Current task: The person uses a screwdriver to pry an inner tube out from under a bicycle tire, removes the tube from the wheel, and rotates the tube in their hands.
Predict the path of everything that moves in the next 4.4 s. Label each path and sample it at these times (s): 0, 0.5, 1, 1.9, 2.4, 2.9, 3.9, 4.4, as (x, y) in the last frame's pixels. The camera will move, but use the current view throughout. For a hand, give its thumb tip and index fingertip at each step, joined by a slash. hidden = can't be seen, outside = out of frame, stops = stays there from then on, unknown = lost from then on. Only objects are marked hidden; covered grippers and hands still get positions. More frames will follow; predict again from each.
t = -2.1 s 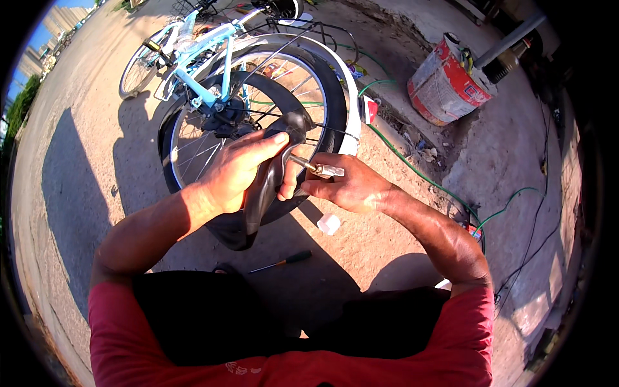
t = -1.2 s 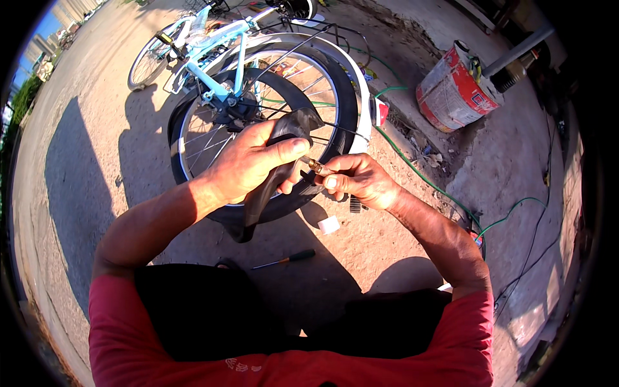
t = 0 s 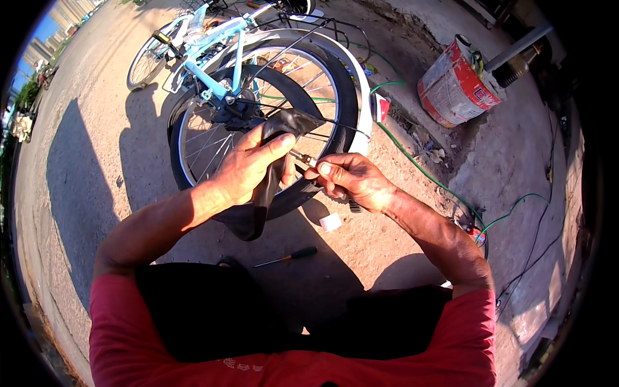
black rubber inner tube: (268, 184) (276, 182) (286, 144) (283, 155) (293, 148) (317, 164) (324, 172) (322, 171)
red tire inflator with gauge and hose: (317, 164) (308, 165) (353, 181) (375, 171) (392, 178) (395, 180) (394, 184) (395, 186)
left hand: (285, 135)/(295, 131) (289, 151)/(319, 142) (285, 161)/(308, 157) (296, 177)/(309, 172) (306, 170)/(319, 166) (324, 195)/(324, 178) (321, 221)/(312, 194) (321, 225)/(313, 196)
right hand: (320, 163)/(309, 177) (320, 167)/(307, 172) (369, 161)/(375, 168) (369, 155)/(375, 165) (386, 161)/(394, 173) (388, 167)/(396, 176) (388, 171)/(399, 178) (386, 172)/(398, 179)

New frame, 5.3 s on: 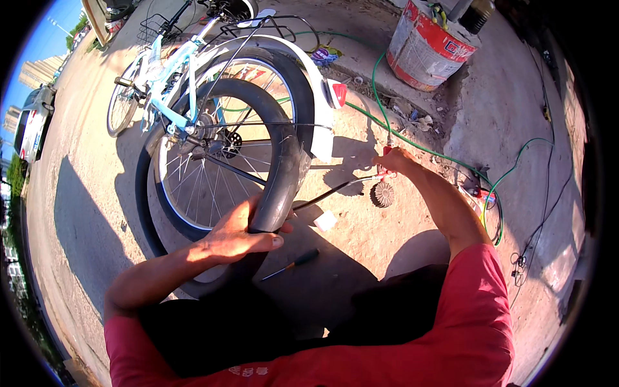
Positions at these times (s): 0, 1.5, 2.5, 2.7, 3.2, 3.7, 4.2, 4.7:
black rubber inner tube: (279, 193) (255, 189) (255, 195) (255, 192) (269, 189) (261, 203) (241, 221) (202, 205)
red tire inflator with gauge and hose: (383, 169) (383, 176) (367, 190) (379, 186) stops
left hand: (281, 241)/(285, 202) (254, 217)/(254, 161) (251, 222)/(246, 163) (253, 221)/(250, 163) (269, 204)/(255, 150) (278, 158)/(270, 140) (243, 196)/(242, 160) (193, 200)/(214, 170)
right hand: (372, 159)/(390, 156) (372, 164)/(388, 170) (344, 184)/(352, 179) (312, 224)/(313, 214) (293, 213)/(297, 195) (302, 164)/(291, 140) (300, 131)/(298, 112) (300, 136)/(294, 115)

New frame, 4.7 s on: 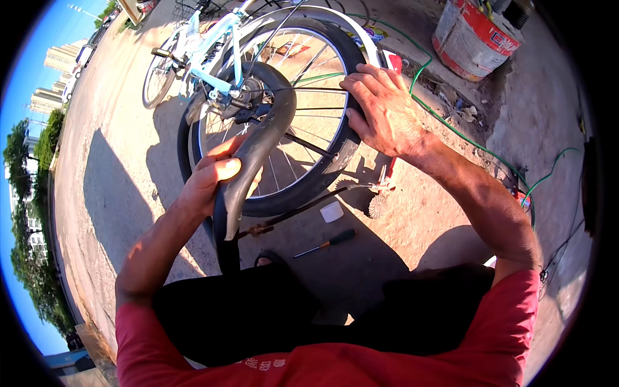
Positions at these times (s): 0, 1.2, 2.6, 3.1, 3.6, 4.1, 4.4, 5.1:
black rubber inner tube: (244, 169) (352, 165) (342, 135) stops
left hand: (235, 162)/(259, 135) (293, 129)/(296, 106) (304, 124)/(306, 102) (321, 162)/(339, 141) (317, 170)/(339, 147) stops
right hand: (352, 106)/(346, 84) (324, 102)/(320, 123) (329, 159)/(329, 126) (334, 156)/(329, 119) (334, 156)/(330, 120) (335, 161)/(330, 121) (334, 159)/(331, 121) (335, 156)/(333, 124)

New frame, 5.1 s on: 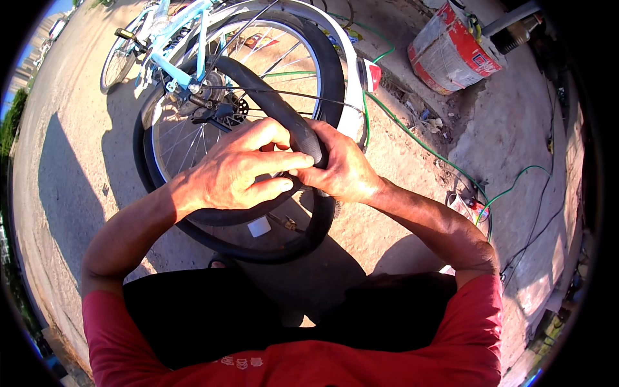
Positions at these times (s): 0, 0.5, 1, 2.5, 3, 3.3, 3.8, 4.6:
black rubber inner tube: (306, 140) (306, 139) (306, 139) (318, 141) (325, 136) (325, 135) (363, 148) (355, 182)
left hand: (282, 180)/(306, 160) (283, 181)/(306, 159) (282, 179)/(305, 157) (240, 129)/(247, 99) (143, 147)/(140, 146) (148, 129)/(144, 124) (166, 119)/(169, 123) (144, 92)/(141, 90)
right hand: (299, 166)/(299, 131) (300, 166)/(299, 131) (300, 166)/(297, 128) (321, 166)/(318, 140) (321, 161)/(319, 137) (323, 158)/(323, 138) (363, 166)/(355, 148) (353, 210)/(354, 183)

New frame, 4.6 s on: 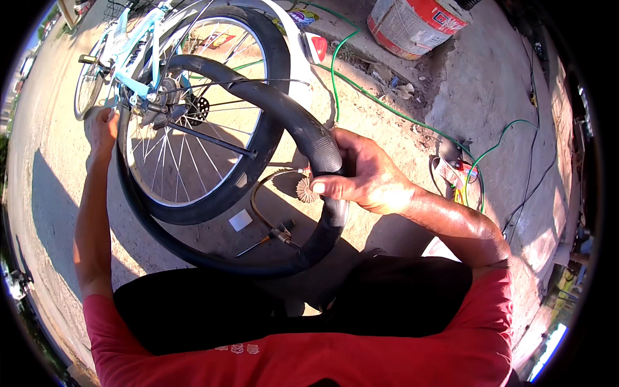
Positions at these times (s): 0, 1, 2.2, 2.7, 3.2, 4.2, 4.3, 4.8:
black rubber inner tube: (326, 160) (296, 161) (288, 167) (286, 165) (287, 167) (291, 149) (297, 144) (332, 120)
left hand: (115, 109)/(111, 108) (290, 161)/(282, 177) (277, 158)/(273, 171) (288, 128)/(281, 155) (280, 132)/(276, 162) (285, 109)/(284, 145) (295, 106)/(288, 145) (271, 201)/(284, 151)
right hand: (313, 187)/(314, 160) (299, 173)/(291, 159) (303, 151)/(278, 147) (277, 181)/(261, 164) (284, 190)/(259, 174) (291, 166)/(268, 153) (299, 159)/(272, 147) (337, 95)/(319, 81)

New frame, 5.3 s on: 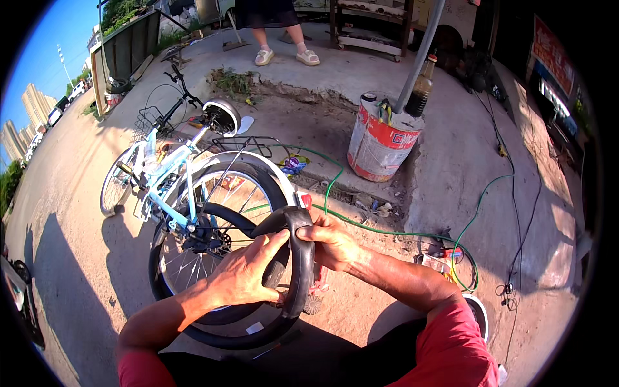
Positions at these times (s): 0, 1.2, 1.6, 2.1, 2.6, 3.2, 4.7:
black rubber inner tube: (303, 252) (285, 244) (286, 253) (284, 245) (287, 249) (266, 279) (288, 276)
left hand: (282, 299)/(282, 229) (264, 209)/(273, 233) (275, 209)/(276, 222) (271, 218)/(275, 228) (274, 224)/(279, 231) (255, 240)/(263, 240) (293, 267)/(286, 267)
right hand: (300, 231)/(290, 218) (280, 225)/(275, 220) (283, 240)/(277, 229) (285, 250)/(277, 237) (288, 257)/(279, 245) (275, 273)/(275, 254) (431, 266)/(438, 252)

